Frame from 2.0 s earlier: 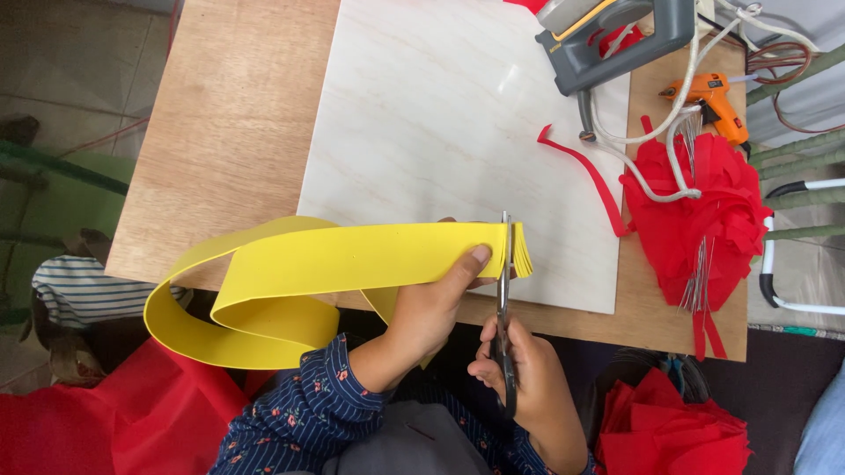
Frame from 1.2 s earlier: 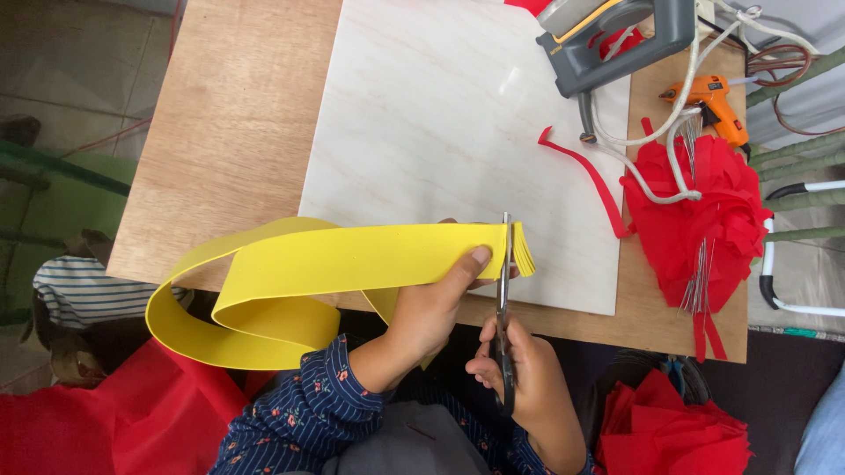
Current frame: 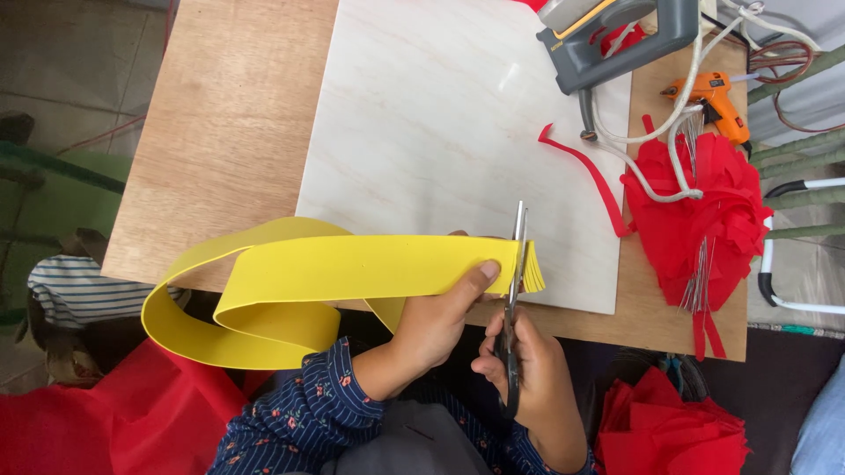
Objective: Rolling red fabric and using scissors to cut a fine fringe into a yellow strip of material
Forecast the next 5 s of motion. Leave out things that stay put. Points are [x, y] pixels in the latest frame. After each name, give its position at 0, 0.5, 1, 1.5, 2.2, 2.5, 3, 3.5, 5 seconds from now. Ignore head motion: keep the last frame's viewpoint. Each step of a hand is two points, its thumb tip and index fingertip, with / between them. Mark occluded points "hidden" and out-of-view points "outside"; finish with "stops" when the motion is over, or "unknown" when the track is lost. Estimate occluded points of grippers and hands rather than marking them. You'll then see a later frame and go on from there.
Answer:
yellow foam strip: [335, 267] [334, 267] [334, 265] [319, 271] [320, 286] [330, 280] [337, 284] stops
black-handled scissors: [512, 311] [511, 311] [512, 318] [507, 334] [501, 341] [507, 321] [516, 306] stops
left hand: [490, 263]/[484, 261] [490, 262]/[483, 265] [487, 260]/[478, 259] [461, 236]/[454, 233] [465, 238]/[458, 233] [484, 258]/[477, 249] [498, 276]/[495, 267] [501, 277]/[499, 272] [495, 281]/[496, 278]
right hand: [474, 361]/[490, 335] [471, 360]/[489, 334] [489, 379]/[485, 336] [490, 399]/[488, 355] [504, 404]/[483, 368] [500, 381]/[485, 346] [494, 358]/[489, 330] [490, 353]/[494, 330] [492, 361]/[490, 324]

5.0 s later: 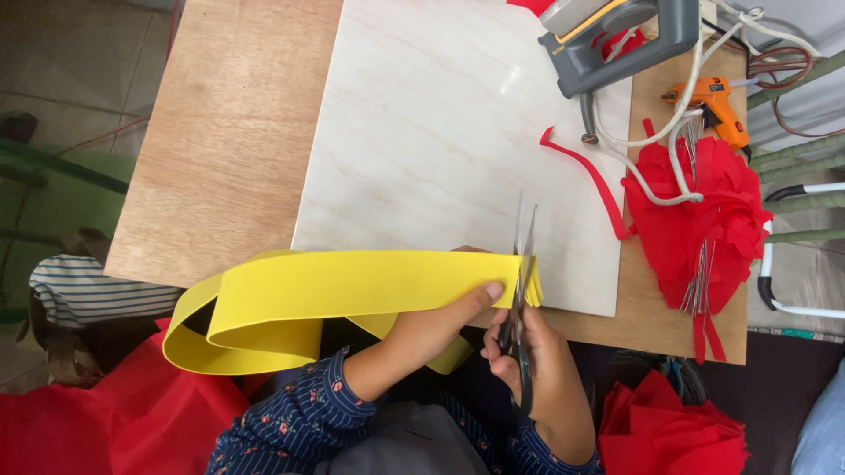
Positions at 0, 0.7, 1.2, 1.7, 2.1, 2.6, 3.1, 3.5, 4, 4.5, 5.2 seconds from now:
black-handled scissors: [518, 305] [511, 326] [508, 322] [504, 320] [504, 321] [503, 320] [504, 319] [503, 316] [502, 314] [501, 310] [512, 321]
left hand: [498, 281]/[499, 278] [488, 267]/[500, 285] [488, 267]/[499, 286] [485, 268]/[491, 280] [484, 268]/[487, 266] [483, 268]/[490, 282] [485, 268]/[494, 285] [483, 268]/[488, 281] [481, 267]/[483, 260] [481, 265]/[484, 261] [492, 272]/[493, 268]
right hand: [495, 361]/[492, 324] [493, 390]/[487, 345] [471, 377]/[489, 337] [455, 364]/[497, 332] [455, 369]/[497, 331] [454, 370]/[497, 330] [458, 362]/[497, 333] [458, 358]/[496, 327] [460, 356]/[497, 323] [459, 350]/[497, 322] [491, 378]/[488, 342]

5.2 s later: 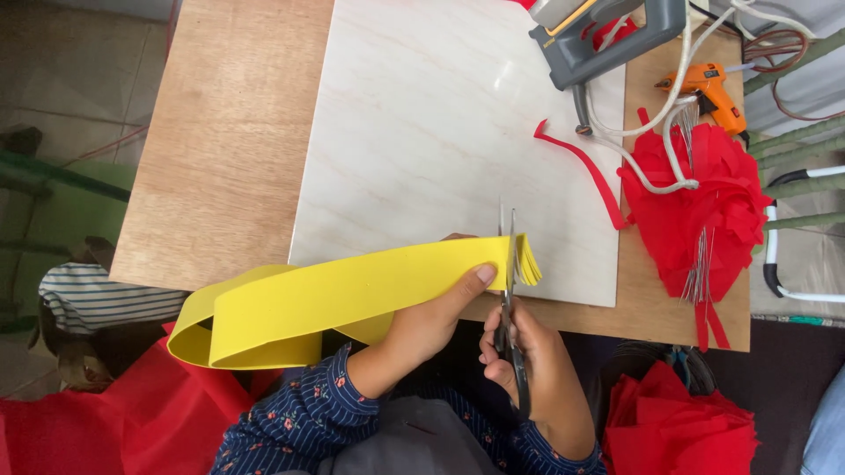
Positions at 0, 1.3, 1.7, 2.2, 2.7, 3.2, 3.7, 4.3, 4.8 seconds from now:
left hand: [487, 264]/[487, 261] [488, 270]/[492, 272] [488, 273]/[488, 275] [496, 281]/[492, 287] [498, 279]/[493, 296] [496, 279]/[493, 302] [476, 267]/[472, 299] [475, 263]/[492, 269] [478, 264]/[486, 278]
right hand: [489, 369]/[487, 335] [470, 352]/[491, 326] [500, 376]/[484, 335] [498, 366]/[485, 324] [490, 356]/[489, 322] [485, 352]/[490, 323] [470, 376]/[483, 323] [468, 387]/[479, 339] [480, 388]/[478, 341]

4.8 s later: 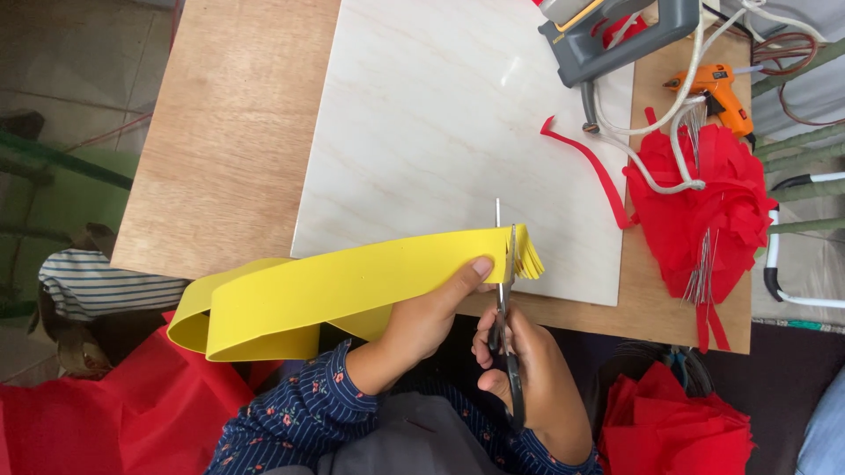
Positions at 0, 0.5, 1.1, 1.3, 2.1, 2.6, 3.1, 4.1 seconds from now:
black-handled scissors: [504, 313] [504, 313] [502, 309] [502, 307] [500, 307] [507, 306] [510, 300] [510, 296]
left hand: [483, 260]/[490, 275] [483, 260]/[500, 273] [484, 258]/[505, 273] [484, 258]/[503, 272] [482, 256]/[501, 264] [488, 270]/[484, 297] [496, 271]/[486, 320] [495, 269]/[488, 317]
right hand: [482, 383]/[480, 337] [469, 380]/[487, 331] [458, 361]/[488, 332] [458, 359]/[487, 331] [457, 353]/[487, 327] [487, 370]/[483, 331] [482, 356]/[487, 328] [474, 344]/[487, 321]

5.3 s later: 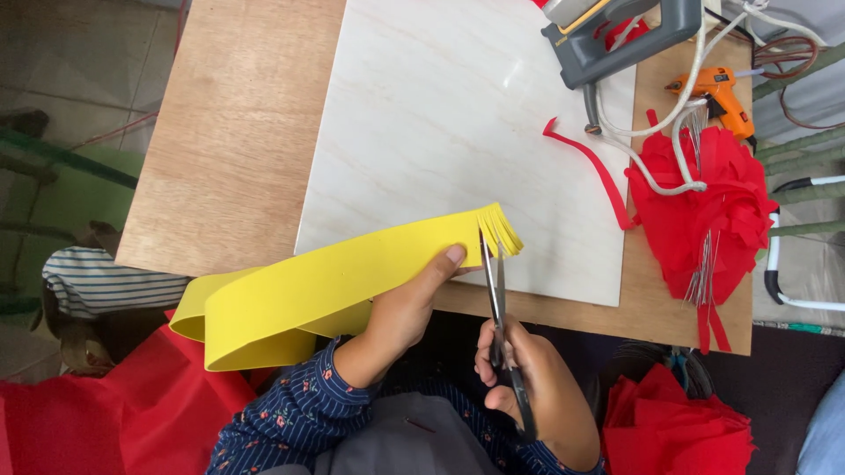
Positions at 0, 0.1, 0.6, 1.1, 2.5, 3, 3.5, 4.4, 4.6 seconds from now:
black-handled scissors: [499, 331] [503, 335] [516, 343] [513, 340] [519, 349] [519, 341] [509, 331] [510, 338] [512, 340]
left hand: [456, 250]/[468, 246] [453, 250]/[466, 242] [452, 239]/[468, 237] [454, 241]/[452, 227] [454, 242]/[474, 246] [458, 239]/[475, 234] [467, 259]/[488, 275] [472, 261]/[486, 265] [473, 262]/[493, 269]
right hand: [492, 402]/[481, 354] [499, 402]/[484, 359] [525, 413]/[496, 371] [522, 408]/[494, 370] [529, 419]/[502, 380] [527, 406]/[499, 369] [504, 397]/[492, 360] [502, 406]/[494, 369] [505, 407]/[496, 369]

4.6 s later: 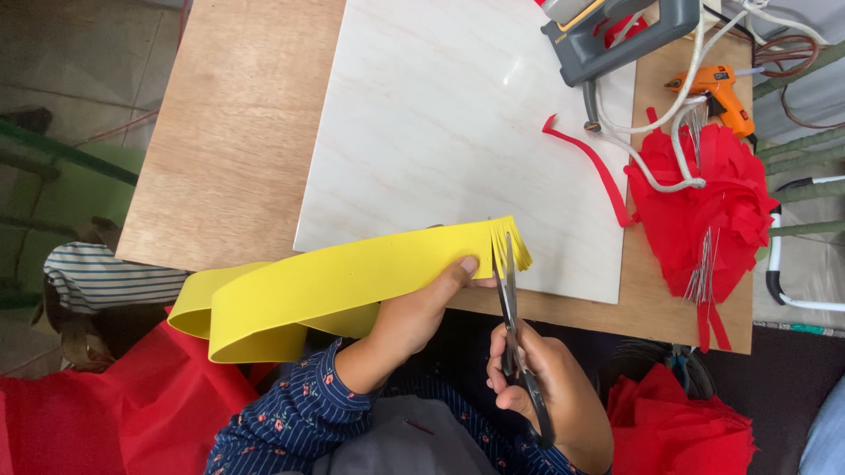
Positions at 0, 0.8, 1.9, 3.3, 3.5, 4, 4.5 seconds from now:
left hand: [473, 256]/[492, 263] [474, 262]/[481, 268] [465, 246]/[480, 252] [459, 249]/[468, 246] [462, 248]/[477, 243] [475, 255]/[486, 251] [477, 258]/[484, 252]
right hand: [503, 399]/[495, 363] [486, 389]/[493, 360] [479, 379]/[488, 354] [464, 374]/[484, 351] [460, 376]/[486, 349] [485, 387]/[484, 352] [472, 379]/[484, 349]

